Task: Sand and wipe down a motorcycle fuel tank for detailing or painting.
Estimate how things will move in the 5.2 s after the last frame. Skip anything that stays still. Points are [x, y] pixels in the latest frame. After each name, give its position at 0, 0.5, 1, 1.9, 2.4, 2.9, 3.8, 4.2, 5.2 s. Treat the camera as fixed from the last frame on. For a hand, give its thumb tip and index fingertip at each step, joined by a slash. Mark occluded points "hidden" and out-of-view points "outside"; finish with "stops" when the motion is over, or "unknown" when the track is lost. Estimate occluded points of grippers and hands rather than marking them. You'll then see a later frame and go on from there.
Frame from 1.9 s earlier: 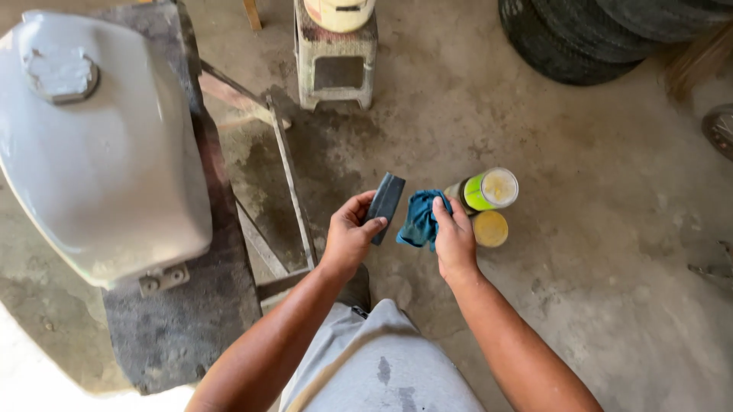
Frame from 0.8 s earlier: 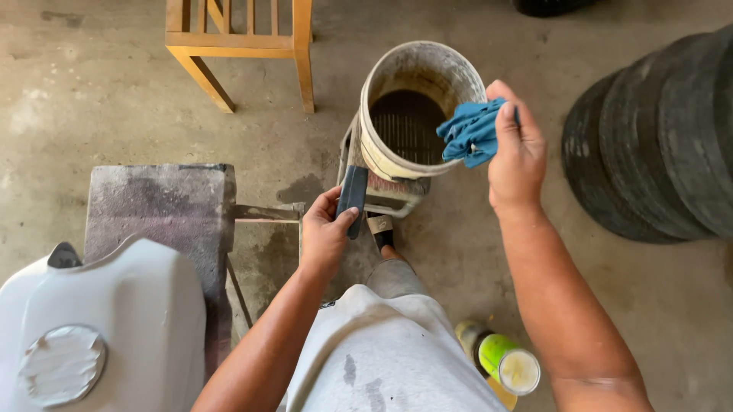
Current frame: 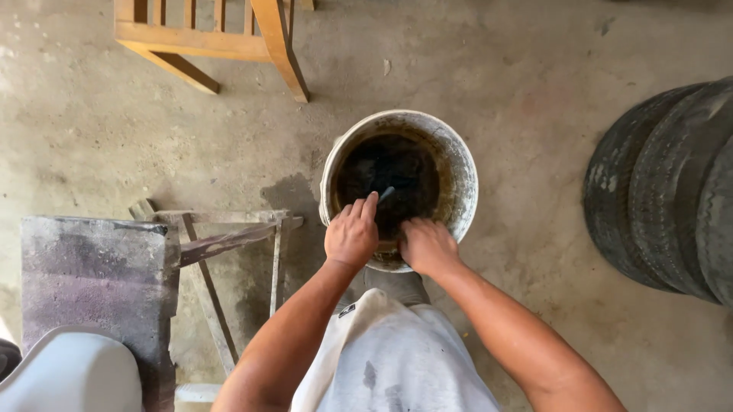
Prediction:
blue cloth rag: hidden hidden hidden [401, 203] [423, 228] [412, 196] [421, 205] [421, 199] [369, 264]
folded dark sandpaper: [384, 196] [387, 190] [385, 182] [384, 183] [371, 180] [394, 206] [414, 184] [388, 197] [361, 271]
left hand: [370, 218]/[373, 192] [373, 215]/[376, 189] [371, 207]/[374, 180] [370, 208]/[371, 178] [370, 197]/[356, 172] [401, 212]/[398, 192] [403, 214]/[407, 187] [384, 217]/[376, 188] [359, 264]/[356, 245]
right hand: [403, 244]/[406, 232] [400, 242]/[400, 220] [378, 204]/[377, 182] [397, 221]/[398, 207] [445, 247]/[433, 231] [425, 165]/[418, 176] [451, 205]/[435, 179] [446, 164]/[421, 160] [343, 267]/[345, 258]

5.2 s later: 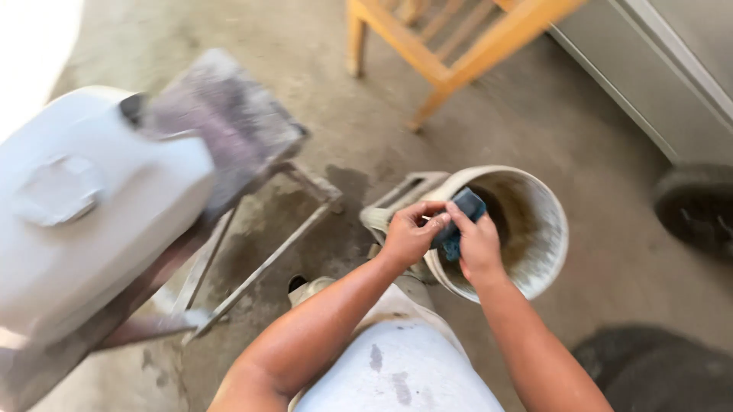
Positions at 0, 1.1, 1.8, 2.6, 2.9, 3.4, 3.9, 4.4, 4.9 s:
blue cloth rag: [460, 220] outside outside outside outside outside outside outside outside
folded dark sandpaper: [449, 223] [142, 275] [136, 234] outside outside [80, 241] [142, 183] [236, 171] [216, 179]
light gray motorcycle fuel tank: [86, 212] [86, 212] [86, 212] [86, 212] [86, 212] [86, 212] [86, 212] [86, 212] [99, 204]
left hand: [446, 219]/[446, 207] outside outside outside outside outside [1, 189]/outside outside outside
right hand: [452, 205]/[451, 203] [131, 275]/[138, 251] [134, 237]/[127, 220] outside [7, 306]/outside [110, 259]/[77, 249] [155, 207]/[139, 190] [229, 150]/[224, 140] [230, 186]/[223, 184]

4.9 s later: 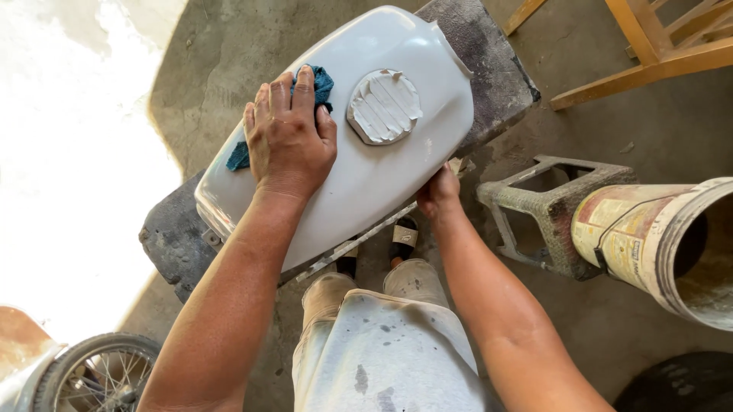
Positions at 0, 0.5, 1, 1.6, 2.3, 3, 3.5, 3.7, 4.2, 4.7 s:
blue cloth rag: [313, 90] [310, 95] [206, 135] [155, 163] [105, 193] outside [26, 387] [31, 378] [3, 371] outside
folded dark sandpaper: [457, 148] [453, 155] [448, 163] [439, 221] [368, 286] [298, 280] [259, 330] [125, 387] [112, 370] [82, 391]
light gray motorcycle fuel tank: [340, 137] [346, 138] [325, 133] [284, 180] [241, 231] [153, 363] [122, 391] [106, 403] [96, 389] [97, 391]
left hand: [322, 111]/[303, 67] [320, 124]/[302, 72] [221, 154]/[194, 107] [172, 179]/[155, 143] [112, 209]/[127, 183] outside [57, 396]/outside [58, 386]/outside [19, 394]/outside [9, 383]/outside
right hand: [441, 154]/[428, 148] [473, 126]/[452, 115] [476, 115]/[452, 118] [458, 197]/[451, 182] [372, 292]/[382, 265] [305, 308]/[323, 275] [269, 347]/[264, 323] [166, 403]/[145, 384] [170, 381]/[137, 376] [134, 401]/[104, 392]

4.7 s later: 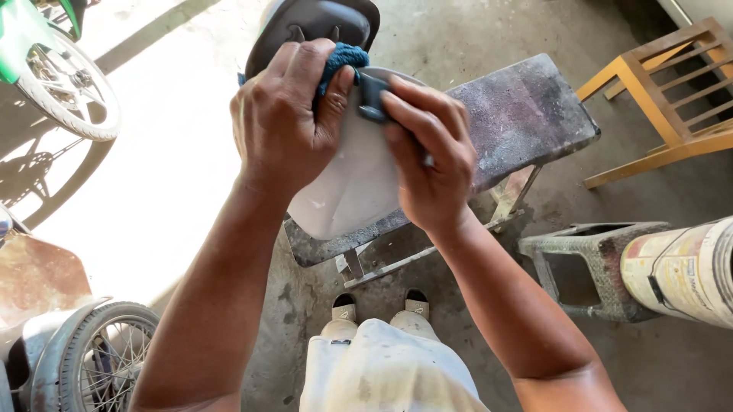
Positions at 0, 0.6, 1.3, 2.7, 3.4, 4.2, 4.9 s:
blue cloth rag: [344, 62] [339, 78] [334, 83] [315, 68] [312, 61] [324, 61] [326, 66]
folded dark sandpaper: [373, 97] [442, 130] [351, 109] [431, 157] [434, 125] [437, 150] [407, 148]
light gray motorcycle fuel tank: [344, 137] [339, 127] [330, 139] [365, 119] [362, 110] [365, 118] [354, 121]
left hand: [352, 69]/[335, 47] [347, 85]/[328, 61] [329, 85]/[319, 65] [317, 71]/[308, 63] [311, 67]/[305, 62] [322, 61]/[315, 61] [328, 65]/[316, 57]
right hand: [389, 123]/[388, 98] [443, 146]/[441, 128] [372, 126]/[372, 98] [433, 167]/[429, 152] [440, 141]/[436, 123] [435, 168]/[439, 154] [399, 172]/[402, 154]

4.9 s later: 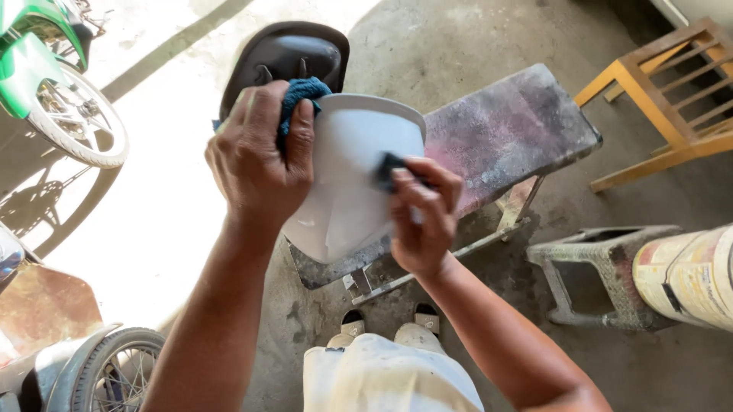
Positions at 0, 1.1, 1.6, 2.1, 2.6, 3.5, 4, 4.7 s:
blue cloth rag: [304, 97] [297, 108] [296, 109] [293, 110] [295, 112] [294, 116] [288, 111] [286, 115]
folded dark sandpaper: [391, 172] [407, 141] [405, 142] [406, 137] [414, 141] [318, 160] [327, 132] [418, 146]
light gray motorcycle fuel tank: [334, 149] [316, 161] [312, 167] [311, 167] [314, 166] [295, 192] [304, 175] [316, 166]
left hand: [305, 97]/[294, 89] [296, 116]/[285, 98] [289, 119]/[285, 102] [286, 120]/[282, 102] [289, 122]/[283, 106] [279, 120]/[284, 112] [279, 123]/[283, 109] [270, 126]/[277, 111]
right hand: [384, 195]/[385, 178] [413, 156]/[411, 139] [412, 159]/[409, 136] [416, 157]/[414, 137] [421, 157]/[417, 138] [342, 177]/[333, 153] [350, 154]/[340, 128] [423, 169]/[419, 151]

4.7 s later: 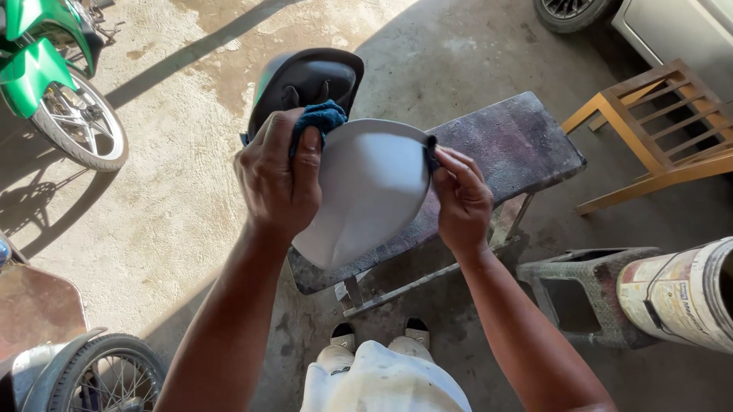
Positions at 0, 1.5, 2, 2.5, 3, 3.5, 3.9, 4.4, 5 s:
blue cloth rag: [322, 119] [322, 120] [324, 121] [314, 120] [310, 128] [301, 126] [287, 115] [282, 109] [275, 111]
folded dark sandpaper: [431, 153] [422, 153] [420, 146] [392, 138] [374, 147] [342, 149] [417, 184] [416, 185] [417, 202]
light gray motorcycle fuel tank: [346, 166] [343, 164] [342, 167] [338, 168] [328, 174] [322, 178] [341, 156] [351, 148] [348, 150]
left hand: [308, 128]/[313, 116] [312, 129]/[313, 119] [310, 128]/[311, 120] [307, 125]/[309, 118] [302, 133]/[301, 124] [300, 131]/[295, 124] [294, 117]/[284, 117] [292, 109]/[286, 113] [282, 108]/[276, 123]
right hand: [435, 175]/[432, 158] [431, 174]/[429, 158] [429, 162]/[426, 144] [405, 155]/[402, 136] [386, 164]/[381, 145] [361, 165]/[357, 145] [424, 178]/[417, 165] [422, 194]/[416, 183] [418, 209]/[415, 193]

